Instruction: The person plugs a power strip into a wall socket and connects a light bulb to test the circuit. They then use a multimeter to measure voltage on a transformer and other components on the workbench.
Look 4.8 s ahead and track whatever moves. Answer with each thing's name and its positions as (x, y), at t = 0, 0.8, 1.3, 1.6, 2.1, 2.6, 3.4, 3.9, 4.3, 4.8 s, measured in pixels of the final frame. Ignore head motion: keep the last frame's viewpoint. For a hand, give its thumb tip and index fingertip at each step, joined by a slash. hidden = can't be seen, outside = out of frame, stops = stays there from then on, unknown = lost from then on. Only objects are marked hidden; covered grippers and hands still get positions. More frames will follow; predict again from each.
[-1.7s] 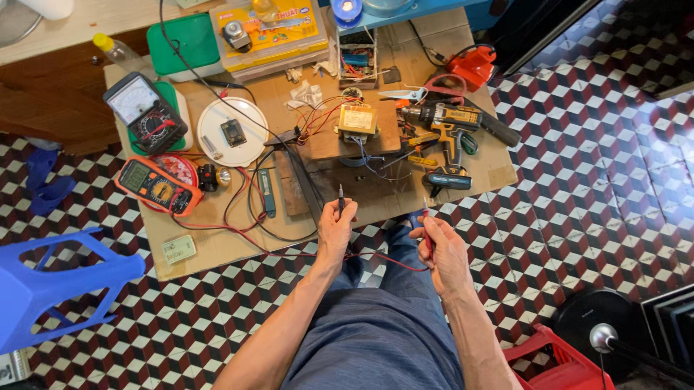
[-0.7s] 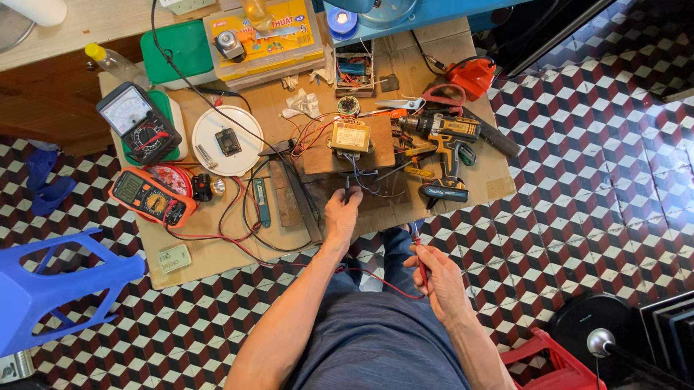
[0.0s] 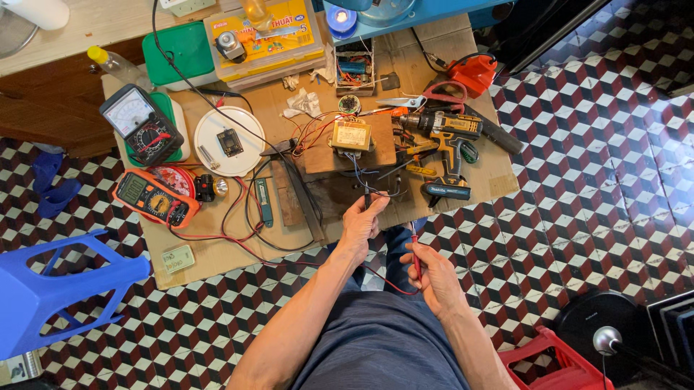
black multimeter probe: (367, 199) (341, 213) (342, 215) (353, 215) (343, 213) (341, 214) (320, 220) stops
red multimeter probe: (416, 256) (446, 273) (434, 272) (415, 263) (431, 254) (450, 243) (373, 212) (376, 205) (370, 205) (370, 210)
blue transformer wire with connector: (377, 193) (358, 210) (360, 212) (369, 213) (368, 215) (364, 218) (333, 208) stops
blue transformer wire with connector: hidden (364, 190) (364, 190) (364, 190) (388, 225) (402, 212) hidden hidden hidden hidden
left hand: (384, 199)/(384, 199) (356, 214)/(360, 213) (363, 218)/(366, 218) (372, 214)/(374, 216) (361, 211)/(366, 216) (362, 213)/(366, 222) (340, 224)/(342, 218) (339, 223)/(342, 216) (340, 226)/(338, 223) (342, 227)/(340, 227)
right hand: (420, 246)/(408, 247) (439, 267)/(434, 269) (420, 273)/(414, 263) (398, 263)/(394, 245) (410, 245)/(405, 240) (432, 232)/(426, 228) (344, 221)/(342, 210) (350, 208)/(349, 204) (353, 214)/(350, 206) (345, 215)/(344, 211)

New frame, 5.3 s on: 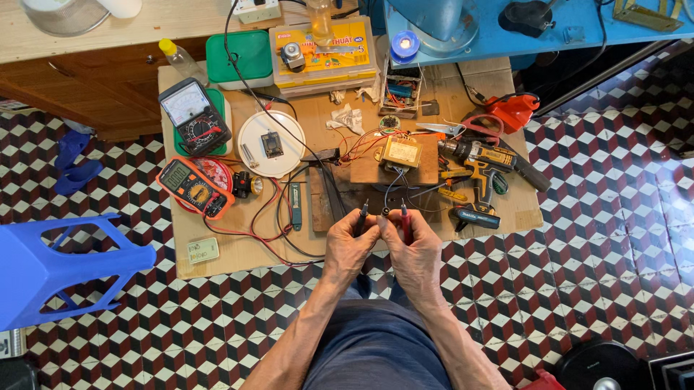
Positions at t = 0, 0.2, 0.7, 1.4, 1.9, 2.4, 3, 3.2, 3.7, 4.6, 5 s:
black multimeter probe: (362, 218) (360, 220) (358, 218) (344, 217) (344, 218) (338, 201) (331, 178) (337, 176) (331, 180) (338, 173) (339, 174)
red multimeter probe: (406, 222) (402, 224) (396, 224) (391, 226) (383, 224) (380, 209) (373, 199) stops
blue transformer wire with connector: (386, 202) (386, 202) (386, 204) (377, 209) (365, 207) (366, 203) (364, 190) stops
left hand: (382, 224)/(379, 227) (379, 224)/(378, 224) (368, 225)/(374, 215) (359, 214)/(363, 210) (359, 215)/(364, 210) (340, 194)/(344, 196) (345, 177)/(343, 179) (348, 178)/(345, 180) (344, 177)/(346, 174) (350, 174)/(348, 177) (353, 174)/(350, 174)
right hand: (381, 220)/(388, 221) (379, 223)/(385, 222) (375, 223)/(378, 220) (367, 228)/(382, 216) (369, 225)/(369, 221) (368, 211)/(369, 213) (369, 199)/(370, 197) stops

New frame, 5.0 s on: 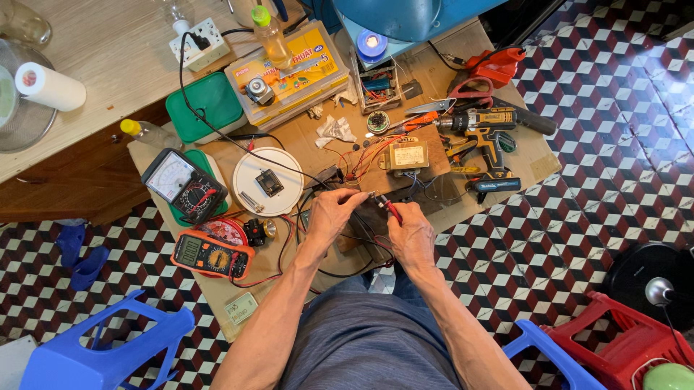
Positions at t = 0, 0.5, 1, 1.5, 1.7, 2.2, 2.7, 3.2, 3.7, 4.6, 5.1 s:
red multimeter probe: (393, 211) (391, 211) (394, 212) (451, 233) (436, 229) (417, 205) (432, 230) (432, 239) (420, 235) (418, 224) (426, 225)
blue transformer wire with connector: hidden hidden hidden (420, 200) (420, 200) (407, 196) (412, 231) (423, 245) (396, 238) (400, 220) (407, 219)
right hand: (392, 214)/(391, 208) (390, 216)/(389, 208) (392, 215)/(392, 209) (455, 238)/(446, 245) (437, 230)/(434, 229) (405, 202)/(407, 194) (421, 233)/(421, 237) (422, 248)/(423, 254) (412, 250)/(400, 237) (402, 227)/(401, 224) (415, 225)/(406, 231)

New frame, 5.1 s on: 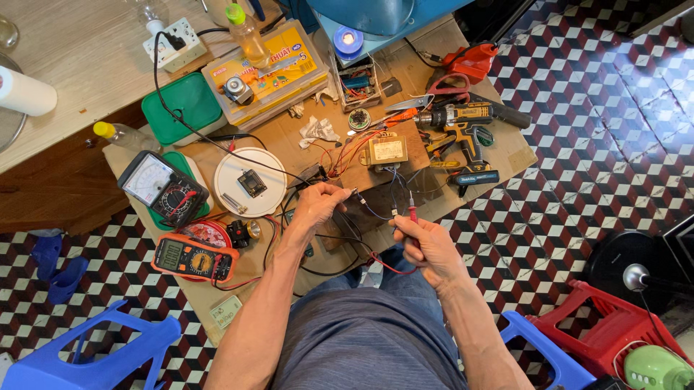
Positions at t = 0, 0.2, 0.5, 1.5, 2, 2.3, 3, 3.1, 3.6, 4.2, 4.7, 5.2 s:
black multimeter probe: (332, 195) (332, 195) (331, 194) (330, 196) (334, 196) (335, 197) (334, 198) (333, 198) (331, 200) (334, 206) stops
red multimeter probe: (413, 219) (404, 215) (380, 206) (364, 201) (363, 200) (361, 202) (368, 204) stops
blue transformer wire with connector: (369, 209) (367, 208) (361, 200) (354, 195) stops
blue transformer wire with connector: (395, 213) (384, 207) (365, 203) (358, 197) (358, 196) (358, 198) (363, 198) (364, 199) hidden hidden hidden hidden
left hand: (347, 191)/(343, 196) (347, 190)/(342, 195) (347, 191)/(342, 193) (343, 195)/(343, 191) (349, 199)/(345, 194) (352, 198)/(343, 194) (351, 196)/(344, 192) (351, 196)/(343, 193) (348, 197)/(342, 193) (349, 201)/(341, 196) stops
right hand: (403, 220)/(394, 226) (393, 213)/(383, 219) (365, 209)/(363, 204) (350, 199)/(347, 202) (353, 200)/(353, 203) (355, 201)/(356, 203) (356, 203)/(351, 204) (358, 200)/(357, 202) stops

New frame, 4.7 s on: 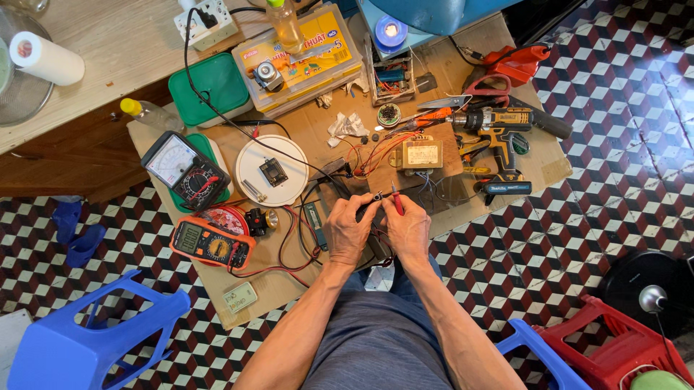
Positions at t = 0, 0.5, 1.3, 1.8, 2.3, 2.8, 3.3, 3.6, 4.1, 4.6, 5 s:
red multimeter probe: (398, 203) (399, 203) (399, 235) (412, 207) (400, 197) (395, 196) (391, 192) stops
blue transformer wire with connector: (382, 196) (382, 197) (394, 205) (387, 199) (381, 197) stops
right hand: (387, 200)/(385, 203) (386, 200)/(385, 203) (400, 241)/(403, 220) (407, 212)/(410, 200) (392, 204)/(391, 194) (385, 201)/(390, 191) (383, 196)/(388, 189) stops

